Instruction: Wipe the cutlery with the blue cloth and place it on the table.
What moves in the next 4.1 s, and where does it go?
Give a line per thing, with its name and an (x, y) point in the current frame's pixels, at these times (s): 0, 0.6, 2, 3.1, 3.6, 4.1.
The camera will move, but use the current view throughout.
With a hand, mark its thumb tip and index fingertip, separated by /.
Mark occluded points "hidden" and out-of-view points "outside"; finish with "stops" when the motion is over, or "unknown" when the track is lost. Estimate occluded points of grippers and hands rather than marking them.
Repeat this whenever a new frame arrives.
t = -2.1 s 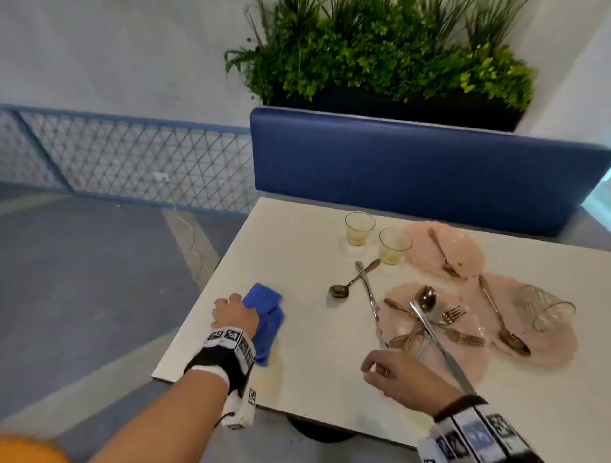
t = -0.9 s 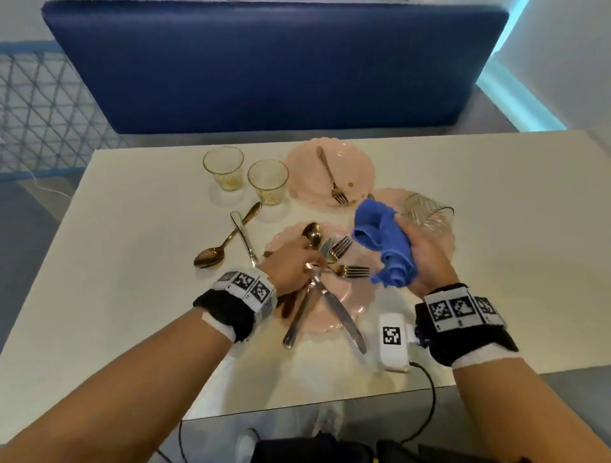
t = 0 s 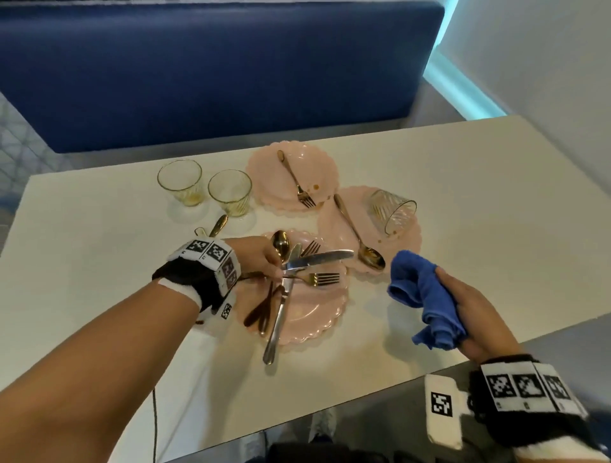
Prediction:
blue cloth: (427, 298) (275, 248) (324, 234) (278, 349) (263, 289) (296, 266)
silver table knife: (294, 263) (257, 253) (298, 274) (159, 332) (137, 389) (129, 376)
left hand: (284, 274)/(281, 279) (260, 264)/(262, 275) (282, 297)/(287, 319) (186, 302)/(193, 304) (176, 366)/(159, 365) (179, 274)/(188, 263)
right hand: (435, 267)/(406, 272) (273, 222)/(262, 234) (309, 202)/(318, 217) (231, 345)/(251, 341) (239, 256)/(234, 267) (282, 229)/(276, 242)

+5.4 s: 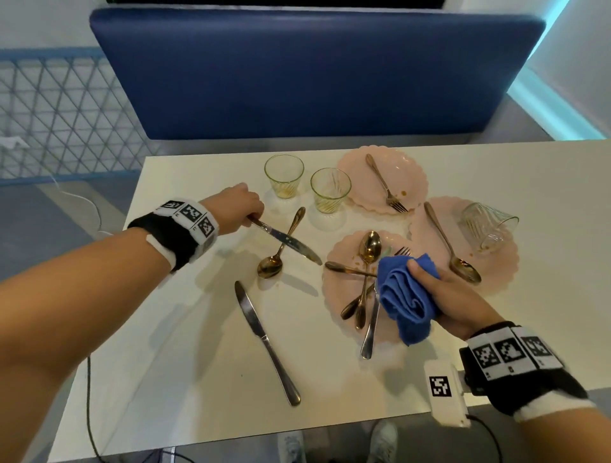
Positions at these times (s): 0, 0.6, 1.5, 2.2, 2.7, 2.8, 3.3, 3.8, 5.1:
blue cloth: (408, 296) (399, 268) (416, 241) (361, 316) (394, 303) (389, 306) (380, 294) (381, 289) (358, 272)
silver table knife: (277, 235) (395, 279) (412, 278) (363, 269) (276, 346) (284, 352) (298, 355) (298, 346) (298, 346)
gold spoon: (283, 245) (283, 245) (283, 245) (283, 245) (283, 245) (283, 245) (283, 245) (283, 245) (328, 246)
left hand: (254, 217)/(259, 218) (391, 285)/(392, 272) (370, 305)/(380, 320) (354, 255)/(367, 263) (273, 325)/(272, 331) (281, 331)/(267, 333) (294, 329)/(288, 330) (273, 294)/(269, 298) (330, 242)/(329, 248)
right hand: (408, 261)/(389, 269) (394, 241)/(387, 249) (415, 209)/(404, 222) (345, 299)/(342, 291) (378, 283)/(369, 278) (373, 285)/(367, 280) (366, 274)/(354, 267) (368, 268)/(360, 265) (362, 235)/(349, 244)

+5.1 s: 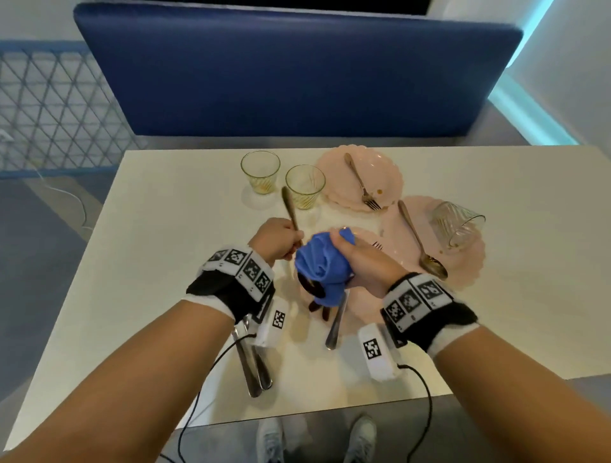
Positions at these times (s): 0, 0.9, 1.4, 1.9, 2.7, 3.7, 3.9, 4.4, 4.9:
blue cloth: (324, 264) (432, 242) (404, 216) (345, 239) (336, 319) (417, 251) (432, 262) (413, 298) (377, 268)
gold spoon: (297, 239) (399, 245) (393, 243) (356, 228) (257, 315) (272, 334) stops
gold fork: (348, 273) (348, 273) (348, 273) (348, 273) (348, 273) (348, 273) (348, 273) (346, 274) (373, 273)
left hand: (300, 235)/(297, 241) (359, 238)/(358, 256) (365, 257)/(374, 275) (345, 262)/(352, 264) (256, 300)/(265, 303) (307, 277)/(307, 273) (332, 265)/(330, 255) (332, 283)/(334, 293) (362, 289)/(369, 300)
right hand: (327, 228)/(317, 238) (410, 229)/(411, 230) (401, 194)/(402, 197) (343, 216)/(338, 222) (313, 303)/(312, 303) (429, 218)/(407, 222) (444, 231)/(427, 233) (425, 267)/(406, 270) (374, 234)/(369, 249)

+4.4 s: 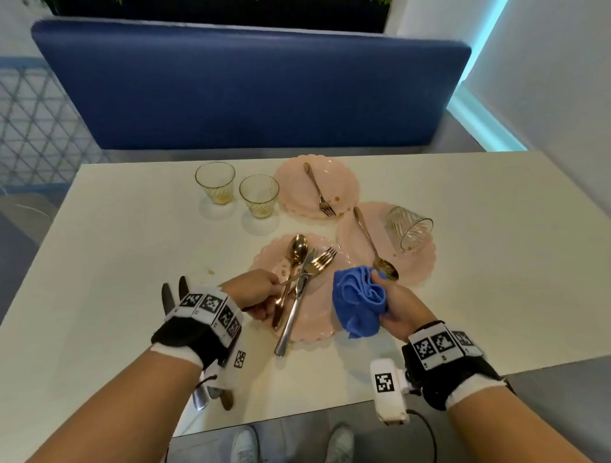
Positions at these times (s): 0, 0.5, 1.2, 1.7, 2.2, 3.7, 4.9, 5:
blue cloth: (359, 300) (322, 272) (306, 248) (264, 300) (275, 300) (348, 283) (301, 271) (291, 275)
gold fork: (291, 279) (309, 276) (310, 258) (257, 267) (168, 327) (183, 340) stops
gold spoon: (290, 275) (290, 275) (290, 275) (290, 275) (290, 275) (275, 275) (298, 275) (301, 268)
left hand: (279, 289)/(279, 298) (301, 293)/(305, 303) (294, 300)/(302, 311) (238, 259)/(249, 253) (163, 310)/(170, 315) (277, 281)/(282, 294) (284, 292)/(290, 308) (282, 291)/(287, 308)
right hand: (370, 269)/(352, 273) (317, 238)/(314, 254) (306, 220)/(299, 237) (251, 282)/(250, 283) (258, 282)/(256, 284) (358, 253)/(349, 255) (307, 255)/(309, 258) (290, 259)/(290, 264)

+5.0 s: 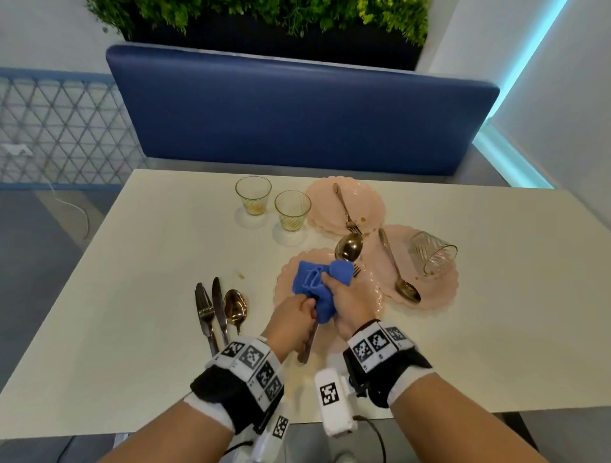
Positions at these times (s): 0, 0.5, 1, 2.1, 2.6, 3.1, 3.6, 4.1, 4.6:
blue cloth: (320, 285) (289, 337) (303, 291) (379, 308) (351, 282) (333, 267) (281, 292) (265, 349) (310, 299)
gold spoon: (332, 280) (269, 285) (212, 332) (219, 328) stops
silver table knife: (315, 322) (315, 322) (315, 322) (331, 299) (340, 298) (312, 285) (291, 266) (214, 312) (225, 333)
left hand: (312, 300)/(316, 315) (262, 269)/(274, 274) (212, 322)/(215, 336) (331, 309)/(330, 324) (329, 314)/(326, 327) (307, 302)/(305, 316) (287, 318)/(291, 311) (207, 306)/(219, 308) (223, 320)/(222, 322)
right hand: (321, 271)/(320, 276) (271, 321)/(276, 318) (289, 273)/(294, 265) (383, 281)/(372, 283) (346, 256)/(346, 263) (346, 252)/(333, 260) (275, 280)/(273, 279) (246, 346)/(251, 340) (299, 285)/(299, 280)

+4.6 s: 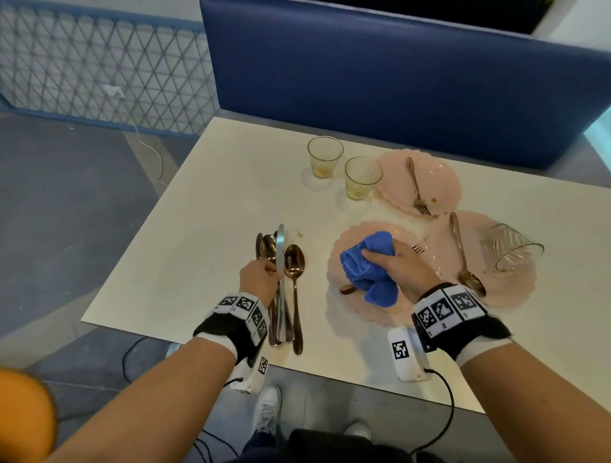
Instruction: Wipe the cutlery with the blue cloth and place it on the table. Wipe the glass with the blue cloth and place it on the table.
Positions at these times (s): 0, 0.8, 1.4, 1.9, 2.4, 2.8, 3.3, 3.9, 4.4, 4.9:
blue cloth: (369, 267) (444, 273) (410, 269) (386, 245) (376, 239) (333, 272) (315, 316) (382, 255) (433, 266) (362, 232)
silver table knife: (281, 283) (292, 277) stops
gold fork: (383, 269) (382, 269) (413, 271) (375, 249) (379, 249) (338, 262) (277, 271) (287, 286) (291, 276) (291, 276)
pink scalloped plate: (383, 274) (383, 274) (383, 274) (383, 274) (383, 274) (383, 274) (383, 274) (383, 274) (380, 266) (384, 249)
left hand: (281, 270)/(279, 272) (380, 282)/(368, 270) (401, 277)/(409, 290) (353, 262)/(355, 276) (369, 264)/(370, 284) (328, 239)/(338, 243) (272, 258)/(281, 260) (285, 270)/(284, 270) (335, 257)/(331, 260) (325, 228)/(341, 231)
right hand: (361, 251)/(361, 247) (439, 252)/(438, 250) (410, 251)/(400, 261) (386, 218)/(389, 226) (382, 220)/(369, 235) (320, 257)/(325, 258) (290, 303)/(303, 300) (392, 220)/(381, 226) (434, 269)/(429, 252) (346, 252)/(338, 223)

